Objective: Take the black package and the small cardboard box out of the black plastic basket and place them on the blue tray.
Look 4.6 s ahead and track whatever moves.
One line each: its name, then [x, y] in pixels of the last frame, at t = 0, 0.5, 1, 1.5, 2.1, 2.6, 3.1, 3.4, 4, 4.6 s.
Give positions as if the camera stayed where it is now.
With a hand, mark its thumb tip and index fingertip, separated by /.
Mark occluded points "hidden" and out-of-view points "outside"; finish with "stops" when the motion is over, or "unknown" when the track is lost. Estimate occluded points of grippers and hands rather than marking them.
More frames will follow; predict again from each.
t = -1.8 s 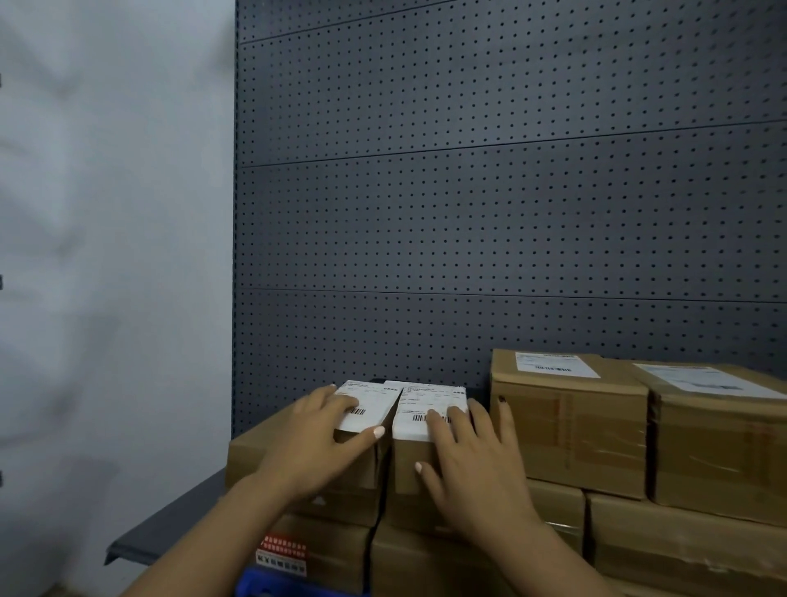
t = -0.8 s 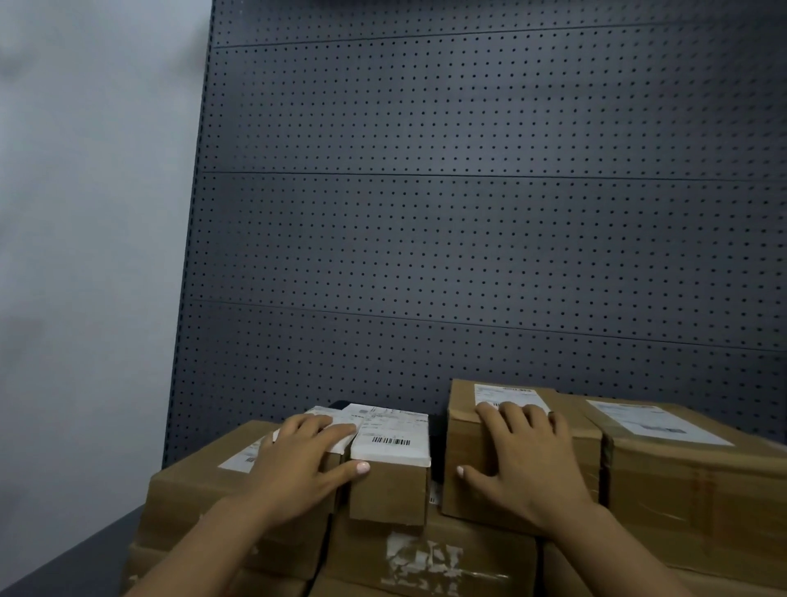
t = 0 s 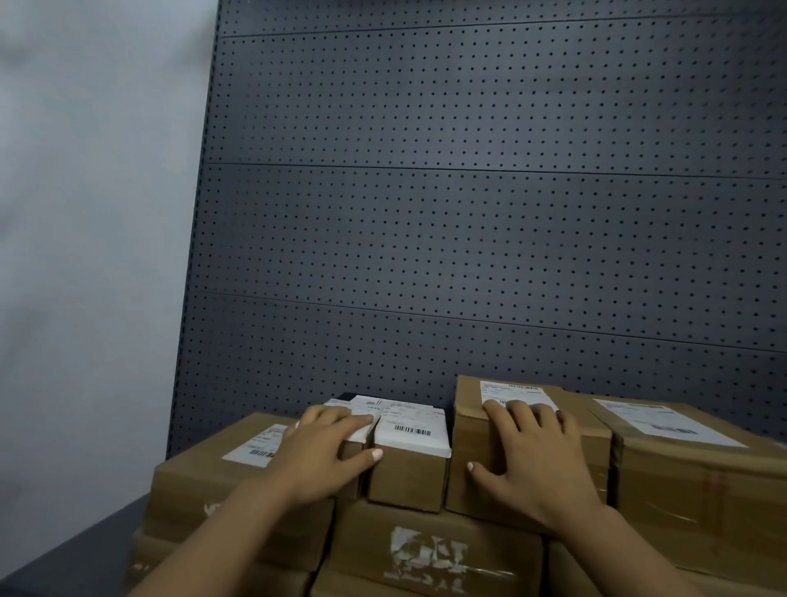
small cardboard box with white label: [350, 433] [317, 441] [321, 434] [325, 428] [320, 421] [312, 426] [322, 429] [320, 432] [347, 476] hidden
left hand: [384, 451]/[374, 410] [416, 465]/[408, 404] [410, 459]/[406, 410] [398, 456]/[400, 415] [405, 461]/[399, 415] [401, 470]/[395, 418] [421, 468]/[402, 413] [426, 473]/[402, 401] outside/[620, 509] unknown
right hand: [468, 463]/[494, 417] [468, 460]/[492, 410] [469, 460]/[489, 409] [469, 459]/[489, 408] [469, 461]/[490, 411] [469, 461]/[490, 410] [469, 461]/[491, 416] [473, 450]/[486, 380] outside/[731, 529] unknown

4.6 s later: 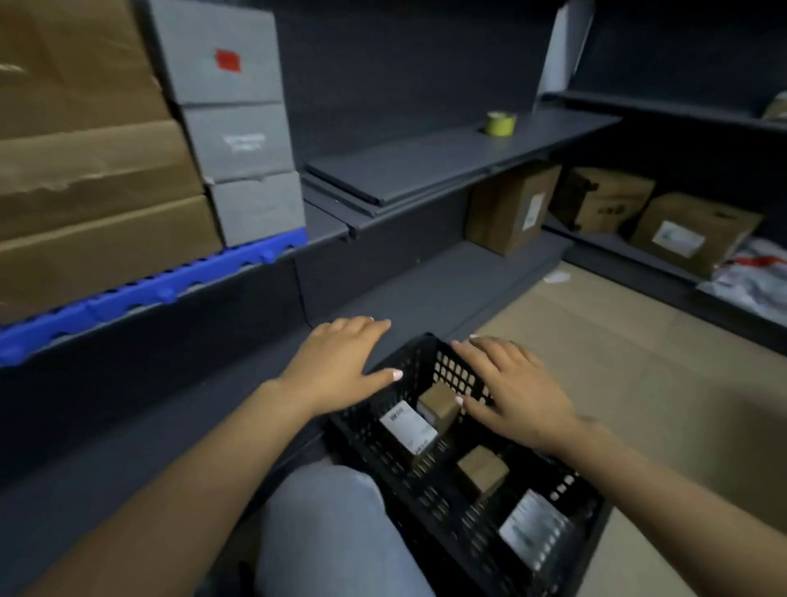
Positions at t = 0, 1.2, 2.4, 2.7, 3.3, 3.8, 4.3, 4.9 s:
small cardboard box with white barcode label: [408, 428] [408, 428] [435, 381] [435, 364] [434, 381] [429, 392] [440, 371] [321, 269]
small cardboard box with white-covered top: [534, 529] [534, 529] [534, 529] [534, 529] [538, 505] [535, 508] [514, 487] [428, 316]
left hand: [407, 369]/[392, 312] [415, 427]/[403, 390] [445, 431]/[434, 360] [461, 400]/[433, 344] [451, 414]/[433, 361] [445, 420]/[430, 369] [460, 405]/[442, 349] [362, 329]/[317, 235]
right hand: [458, 398]/[456, 346] [431, 470]/[434, 430] [442, 422]/[459, 375] [453, 425]/[458, 365] [491, 511]/[526, 490] [496, 523]/[516, 488] [484, 503]/[513, 472] [420, 351]/[439, 286]

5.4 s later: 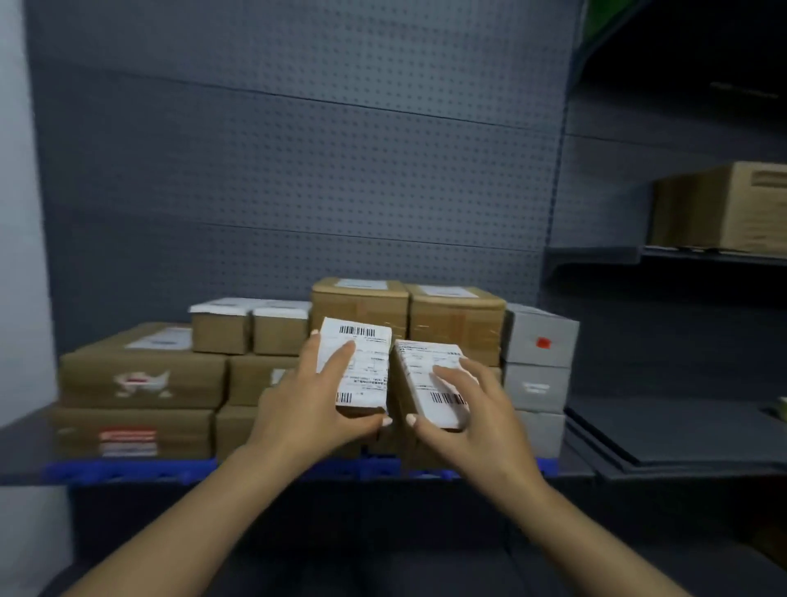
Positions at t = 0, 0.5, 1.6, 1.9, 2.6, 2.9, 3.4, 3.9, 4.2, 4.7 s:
small cardboard box with white barcode label: [354, 366] [87, 336] [80, 315] [68, 304] [114, 303] [128, 299] [135, 298] stops
small cardboard box with white-covered top: [430, 394] [164, 336] [130, 315] [134, 317] [173, 311] [186, 309] [194, 307] [195, 306] [188, 302] [188, 302]
left hand: [391, 418]/[356, 333] [124, 368]/[80, 302] [86, 319]/[79, 289] [144, 334]/[128, 289] [179, 324]/[162, 290] [186, 322]/[173, 290] [194, 319]/[180, 290] [197, 322]/[184, 278] [193, 322]/[186, 283] [231, 359]/[232, 322]
right hand: [409, 417]/[430, 365] [141, 362]/[171, 318] [140, 311]/[149, 273] [195, 321]/[220, 293] [220, 338]/[222, 295] [223, 331]/[222, 293] [221, 330]/[220, 292] [222, 331]/[222, 293] [225, 331]/[225, 294] [270, 351]/[276, 316]

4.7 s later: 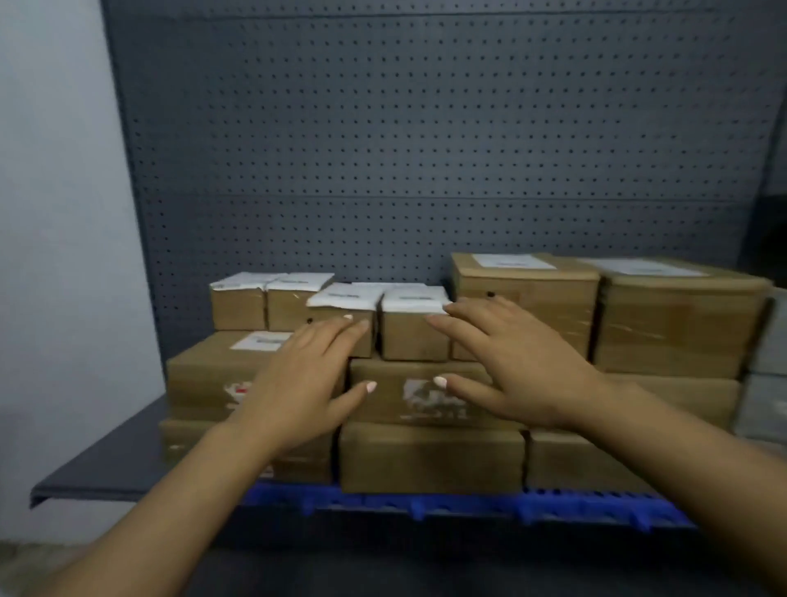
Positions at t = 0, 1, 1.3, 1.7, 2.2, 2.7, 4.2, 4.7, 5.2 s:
left hand: [377, 383]/[366, 325] outside outside outside outside outside outside outside outside
right hand: [438, 375]/[429, 317] outside outside outside outside outside outside outside outside

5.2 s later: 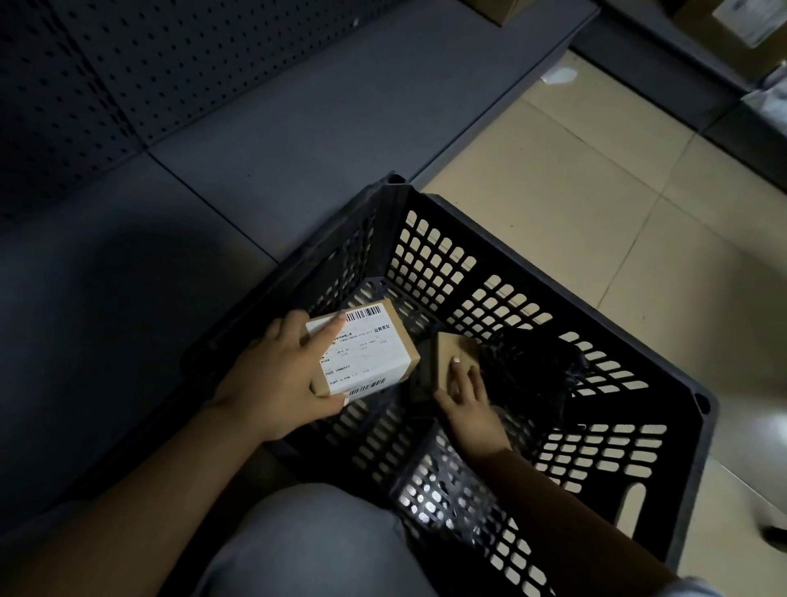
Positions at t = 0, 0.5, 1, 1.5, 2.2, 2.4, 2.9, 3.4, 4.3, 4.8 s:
small brown box with wraparound label: [363, 351] [360, 348] [347, 339] hidden hidden hidden hidden hidden hidden hidden
small taped brown box with small label: [455, 366] [440, 371] [449, 391] hidden hidden hidden hidden hidden hidden hidden
left hand: [347, 403]/[341, 310] [346, 400]/[338, 308] [336, 405]/[310, 296] unknown
right hand: [447, 412]/[433, 386] [433, 421]/[422, 390] [444, 444]/[445, 376] unknown

